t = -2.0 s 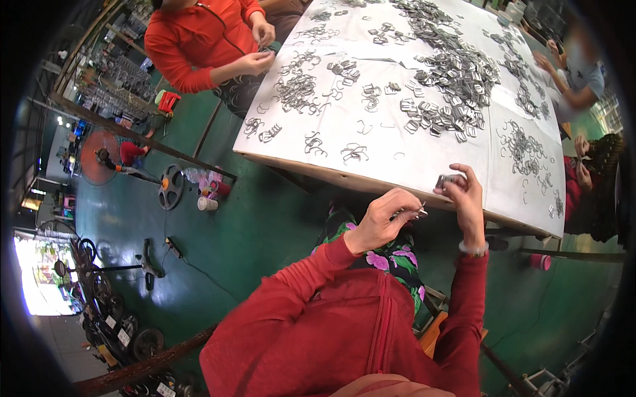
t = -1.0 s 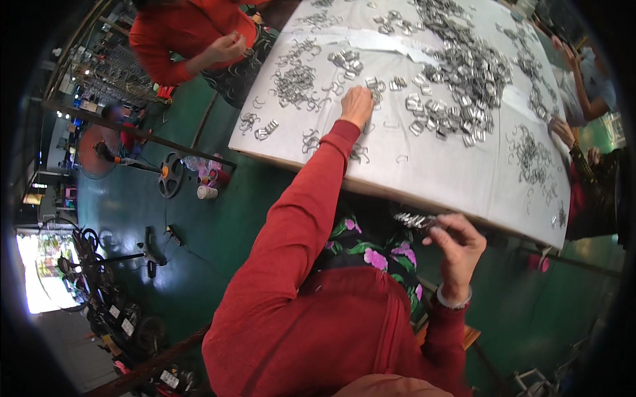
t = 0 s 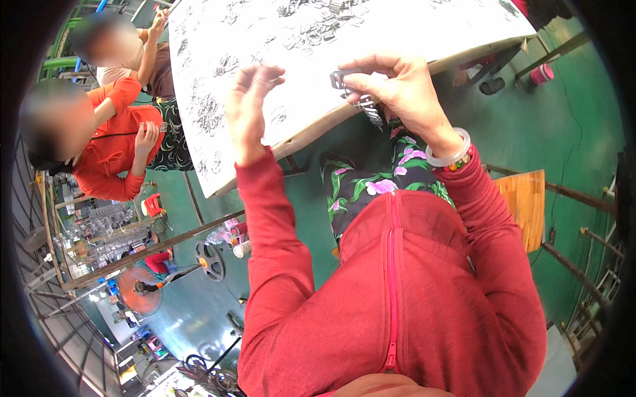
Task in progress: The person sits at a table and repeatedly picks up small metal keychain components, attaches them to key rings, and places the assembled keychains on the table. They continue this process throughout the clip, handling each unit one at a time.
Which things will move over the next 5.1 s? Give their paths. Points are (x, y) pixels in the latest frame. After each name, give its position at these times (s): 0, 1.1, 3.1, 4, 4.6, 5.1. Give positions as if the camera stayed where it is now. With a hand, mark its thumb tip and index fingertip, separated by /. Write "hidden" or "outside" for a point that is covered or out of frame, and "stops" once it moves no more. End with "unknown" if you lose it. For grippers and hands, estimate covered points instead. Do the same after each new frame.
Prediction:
chain of metal buckles and hooks: (364, 101) (379, 92) (515, 137) (339, 127) (328, 124) (351, 126)
metal buckle: hidden hidden hidden hidden (358, 42) (344, 98)
left hand: (264, 67)/(269, 68) outside unknown
right hand: (350, 79)/(341, 68) outside unknown

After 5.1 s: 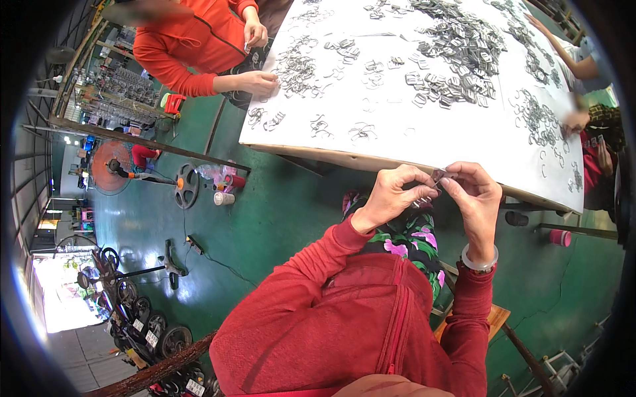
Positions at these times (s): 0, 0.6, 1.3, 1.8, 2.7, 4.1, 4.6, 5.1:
chain of metal buckles and hooks: (424, 198) (420, 193) (440, 200) (465, 209) hidden hidden hidden hidden
left hand: (428, 192)/(429, 186) (370, 85)/(369, 83) (401, 109)/(404, 109) (478, 204)/(478, 195) (502, 238)/(508, 235) (477, 206)/(484, 203) (443, 176)/(436, 172) (360, 79)/(360, 77)
right hand: (446, 180)/(449, 167) (439, 202)/(447, 194) (458, 198)/(461, 188) (483, 208)/(488, 198) unknown

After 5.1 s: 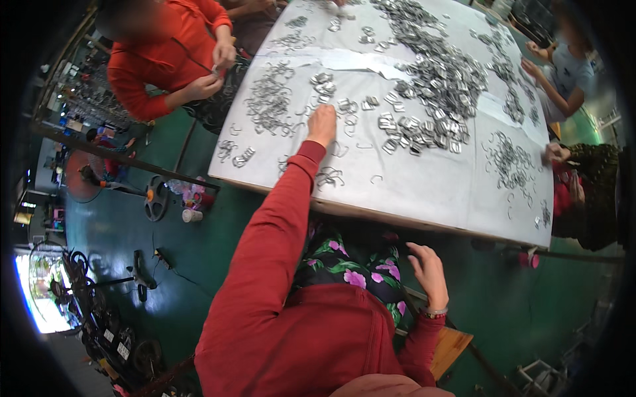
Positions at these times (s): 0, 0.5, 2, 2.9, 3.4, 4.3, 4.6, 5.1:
chain of metal buckles and hooks: hidden hidden hidden hidden hidden (403, 200) (408, 220) (400, 227)
left hand: (330, 117)/(330, 116) (361, 150)/(365, 143) (335, 198)/(330, 197) (353, 229)/(351, 225) (370, 245)/(368, 241) (377, 224)/(376, 218) (398, 224)/(395, 217) (395, 228)/(396, 223)
right hand: (412, 259)/(410, 246) (404, 280)/(401, 270) outside (383, 228)/(378, 215) (429, 130)/(435, 128) (410, 202)/(412, 188) (407, 225)/(410, 215) (427, 223)/(424, 213)

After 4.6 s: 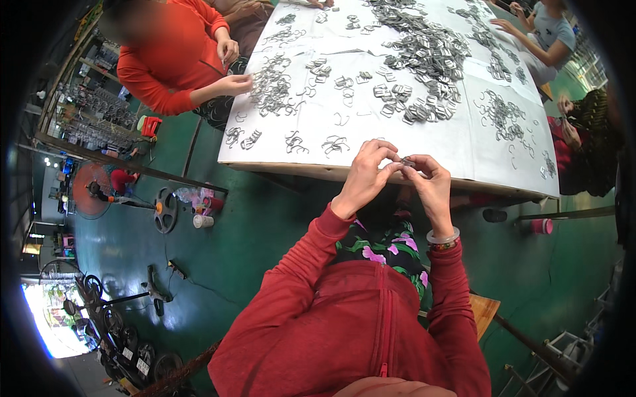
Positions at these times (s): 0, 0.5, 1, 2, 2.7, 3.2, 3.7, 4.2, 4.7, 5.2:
chain of metal buckles and hooks: (405, 162) (400, 169) (394, 177) (418, 187) (419, 207) (418, 204) (422, 206) (418, 205) (412, 202) (413, 192)
metal buckle: hidden hidden hidden hidden hidden hidden hidden hidden (434, 138) (418, 188)
left hand: (397, 165)/(393, 159) (395, 170)/(395, 166) (390, 180)/(390, 175) (395, 171)/(396, 155) (356, 107)/(360, 106) (415, 200)/(416, 197) (415, 203)/(418, 202) (413, 205)/(416, 202) (406, 200)/(410, 196) (414, 197)/(407, 185)
right hand: (406, 167)/(407, 159) (424, 162)/(420, 154) (437, 109)/(444, 106) (429, 190)/(431, 180) (429, 207)/(432, 198) (427, 207)/(429, 198) (455, 167)/(449, 162) (416, 110)/(421, 106) (440, 147)/(439, 137) (425, 194)/(427, 181)

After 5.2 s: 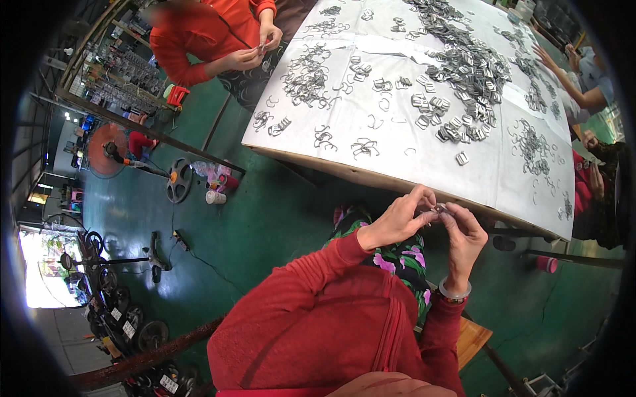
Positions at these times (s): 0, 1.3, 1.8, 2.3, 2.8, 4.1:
chain of metal buckles and hooks: (435, 211) (447, 225) (445, 226) (439, 223) (449, 209) (441, 219)
metal buckle: (462, 158) (462, 158) (462, 154) (462, 151) (461, 203) hidden
left hand: (435, 217)/(430, 203) (442, 222)/(445, 220) (439, 226)/(446, 223) (436, 222)/(441, 221) (442, 212)/(443, 210) (385, 95)/(385, 90)
right hand: (446, 215)/(452, 203) (452, 228)/(456, 220) (455, 228)/(455, 220) (465, 152)/(463, 145) (458, 207)/(461, 193) (450, 223)/(454, 213)

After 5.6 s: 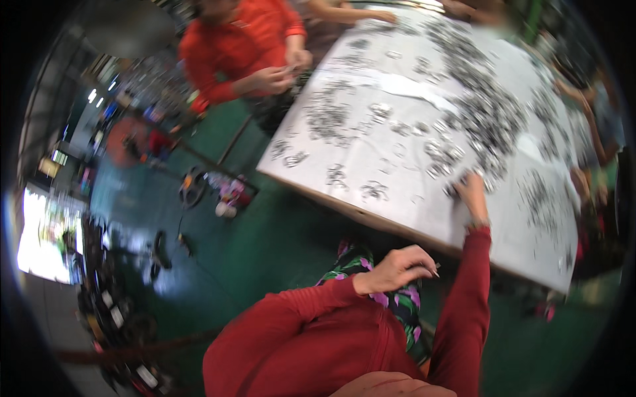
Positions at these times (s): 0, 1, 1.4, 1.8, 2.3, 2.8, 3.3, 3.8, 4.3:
chain of metal buckles and hooks: (435, 273) (439, 276) (430, 270) (437, 268) (435, 279) (428, 291) (432, 277) (435, 283) (428, 276)
left hand: (427, 274)/(431, 271) (430, 283)/(431, 277) (424, 268)/(429, 248) (408, 130)/(405, 130) (400, 139)/(401, 133) (414, 171)/(416, 172) (431, 274)/(434, 270) (432, 277)/(435, 276) (423, 273)/(423, 272)
right hand: (458, 183)/(466, 180) (446, 279)/(452, 267) (447, 276)/(453, 267) (443, 273)/(448, 266) (448, 284)/(451, 276) (438, 293)/(443, 284) (436, 282)/(445, 271) (455, 283)/(452, 277) (461, 187)/(463, 174)

